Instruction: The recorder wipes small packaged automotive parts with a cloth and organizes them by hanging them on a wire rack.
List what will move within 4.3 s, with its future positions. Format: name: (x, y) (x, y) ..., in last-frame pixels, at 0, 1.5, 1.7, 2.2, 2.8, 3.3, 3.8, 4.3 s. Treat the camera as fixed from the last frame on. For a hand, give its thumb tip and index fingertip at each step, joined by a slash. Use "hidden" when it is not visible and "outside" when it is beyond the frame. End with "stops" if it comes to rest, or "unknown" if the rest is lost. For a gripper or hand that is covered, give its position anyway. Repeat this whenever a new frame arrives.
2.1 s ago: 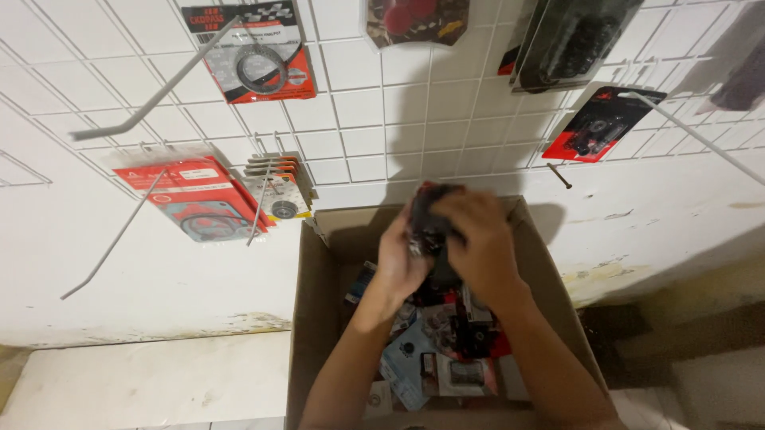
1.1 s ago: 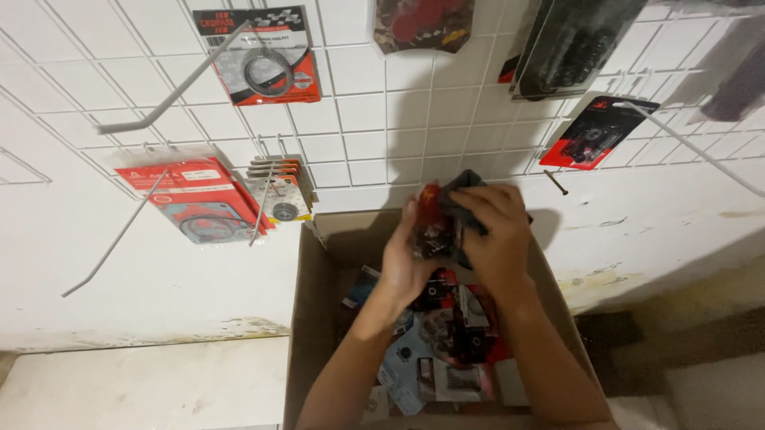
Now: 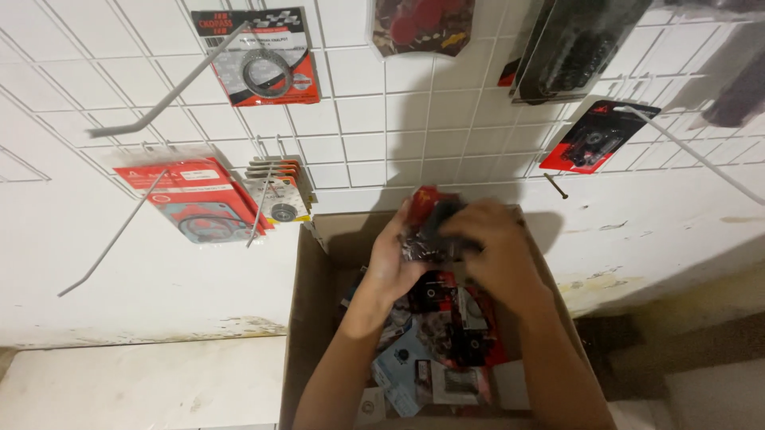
red and clear blister pack of roller weights: (426, 226) (427, 239) (419, 214) (421, 203) (428, 220) (404, 240) (434, 226) (432, 245)
dark grey cloth: (447, 229) (444, 210) (415, 253) (419, 238) (451, 201) (413, 211) (473, 209) (446, 216)
left hand: (403, 190)/(438, 193) (408, 199)/(433, 194) (392, 197)/(413, 190) (397, 205)/(413, 183) (411, 207)/(429, 191) (395, 216)/(418, 206) (411, 194)/(435, 191) (420, 213)/(441, 212)
right hand: (462, 250)/(441, 236) (447, 219)/(433, 205) (428, 262)/(412, 248) (433, 252)/(420, 228) (445, 209)/(442, 181) (431, 228)/(416, 199) (474, 212)/(462, 193) (459, 226)/(440, 207)

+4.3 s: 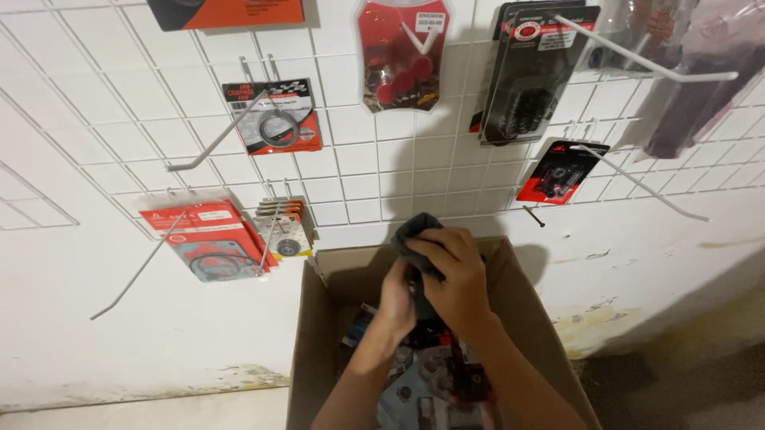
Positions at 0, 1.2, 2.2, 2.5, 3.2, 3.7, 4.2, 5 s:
red and clear blister pack of roller weights: (414, 278) (413, 274) (405, 259) (403, 253) (421, 251) (418, 272) stops
dark grey cloth: (420, 248) (427, 252) (430, 259) (426, 277) (417, 283) (432, 255) (437, 250) (430, 249)
left hand: (401, 249)/(421, 248) (402, 244)/(418, 234) (385, 234)/(410, 222) (377, 233)/(403, 227) (389, 231)/(414, 227) (406, 240)/(427, 235) (407, 244)/(423, 235) (407, 251)/(425, 246)
right hand: (432, 258)/(412, 241) (432, 262)/(417, 252) (441, 272)/(423, 253) (443, 289)/(421, 274) (442, 296)/(420, 286) (442, 266)/(424, 250) (442, 260)/(428, 242) (436, 252)/(423, 240)

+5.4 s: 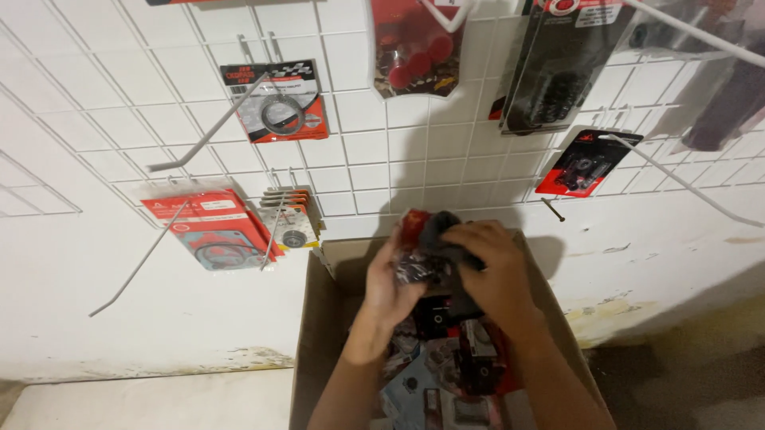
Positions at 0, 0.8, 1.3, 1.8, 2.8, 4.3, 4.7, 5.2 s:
red and clear blister pack of roller weights: (415, 251) (433, 241) (440, 264) (421, 262) (423, 259) (422, 260) (420, 259) (401, 239)
dark grey cloth: (449, 250) (449, 283) (500, 303) (444, 253) (448, 237) (444, 250) (454, 240) (430, 271)
left hand: (399, 225)/(429, 217) (439, 244)/(439, 213) (418, 247)/(409, 219) (395, 224)/(431, 214) (392, 220)/(417, 216) (404, 229)/(437, 232) (395, 225)/(432, 228) (358, 225)/(405, 201)
right hand: (455, 264)/(436, 245) (467, 230)/(454, 223) (470, 247)/(476, 228) (449, 278)/(430, 259) (470, 260)/(432, 234) (460, 273)/(428, 263) (465, 260)/(437, 248) (454, 300)/(423, 276)

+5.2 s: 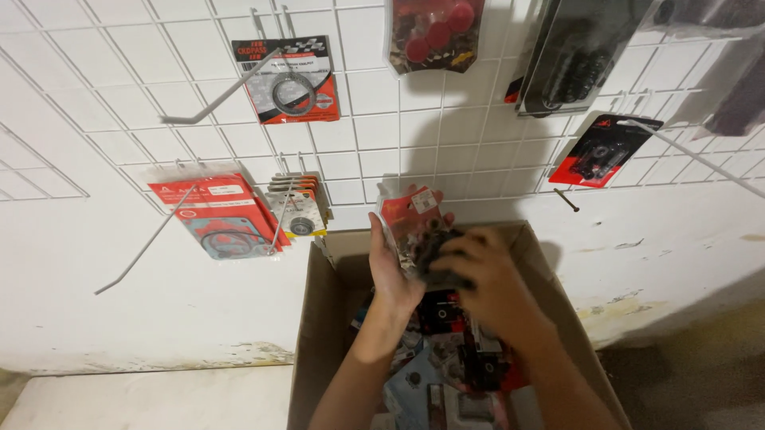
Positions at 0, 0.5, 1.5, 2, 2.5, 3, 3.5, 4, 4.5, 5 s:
red and clear blister pack of roller weights: (414, 227) (419, 230) (430, 240) (438, 239) (448, 244) (437, 237) (443, 223) (448, 231) (453, 238) (445, 227)
dark grey cloth: (442, 260) (469, 243) (439, 262) (465, 242) (488, 273) (495, 276) (448, 239) (437, 251) (496, 270) (447, 267)
left hand: (369, 213)/(418, 189) (371, 205)/(427, 197) (404, 211)/(429, 202) (411, 217)/(446, 210) (405, 224)/(452, 207) (394, 224)/(439, 202) (415, 220)/(453, 205) (415, 224)/(449, 214) (458, 225)/(436, 205) (428, 228)/(434, 203)
right hand: (467, 291)/(436, 266) (476, 273)/(446, 250) (466, 276)/(428, 270) (492, 267)/(460, 240) (481, 264)/(479, 235) (483, 271)/(481, 241) (452, 259)/(444, 231) (446, 275)/(430, 244) (467, 242)/(480, 210) (454, 274)/(447, 251)

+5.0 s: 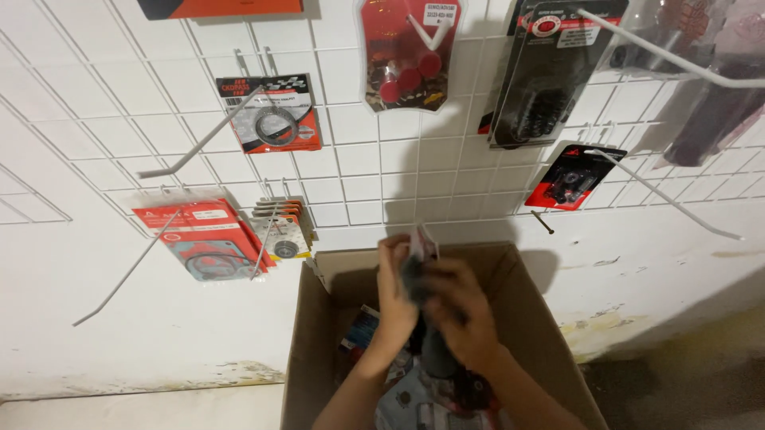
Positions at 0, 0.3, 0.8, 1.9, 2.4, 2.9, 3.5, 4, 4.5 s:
red and clear blister pack of roller weights: (423, 258) (435, 299) (426, 305) (427, 303) (424, 304) (421, 280) (403, 289) (422, 271) (425, 267)
dark grey cloth: (427, 296) (457, 265) (435, 280) (454, 273) (436, 280) (400, 313) (438, 301) (413, 306) (409, 301)
left hand: (406, 260)/(413, 235) (432, 267)/(448, 253) (427, 263)/(445, 252) (419, 275)/(432, 253) (412, 273)/(431, 255) (407, 255)/(429, 263) (402, 261)/(419, 253) (415, 270)/(419, 249) (420, 271)/(423, 243)
right hand: (434, 303)/(426, 281) (451, 283)/(444, 262) (439, 302)/(431, 280) (456, 297)/(441, 267) (444, 305)/(429, 276) (427, 346)/(401, 322) (449, 330)/(429, 300) (420, 321)/(409, 296) (417, 320)/(408, 298)

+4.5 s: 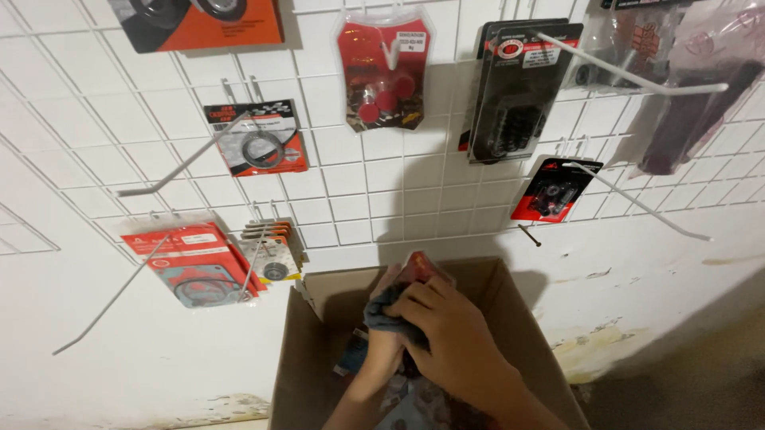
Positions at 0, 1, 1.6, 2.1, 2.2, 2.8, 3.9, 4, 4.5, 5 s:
red and clear blister pack of roller weights: (410, 282) (388, 296) (392, 303) (373, 284) (372, 284) (377, 286) (399, 293) (401, 274) (404, 281) (393, 263)
dark grey cloth: (392, 315) (393, 282) (402, 274) (420, 300) (418, 297) (419, 299) (420, 288) (392, 309) (422, 316) (441, 315)
left hand: (405, 286)/(408, 259) (391, 283)/(386, 261) (393, 273)/(399, 262) (375, 240)/(383, 262) (379, 246)/(390, 264) (387, 266)/(399, 255) (403, 277)/(412, 257) (404, 282)/(405, 253) (381, 264)/(394, 241) (373, 256)/(367, 228)
right hand: (401, 334)/(391, 312) (407, 305)/(389, 284) (411, 292)/(389, 272) (422, 301)/(405, 282) (421, 299)/(404, 281) (432, 309)/(413, 289) (419, 292)/(417, 271) (405, 325)/(394, 306) (393, 309)/(416, 268) (428, 287)/(445, 255)

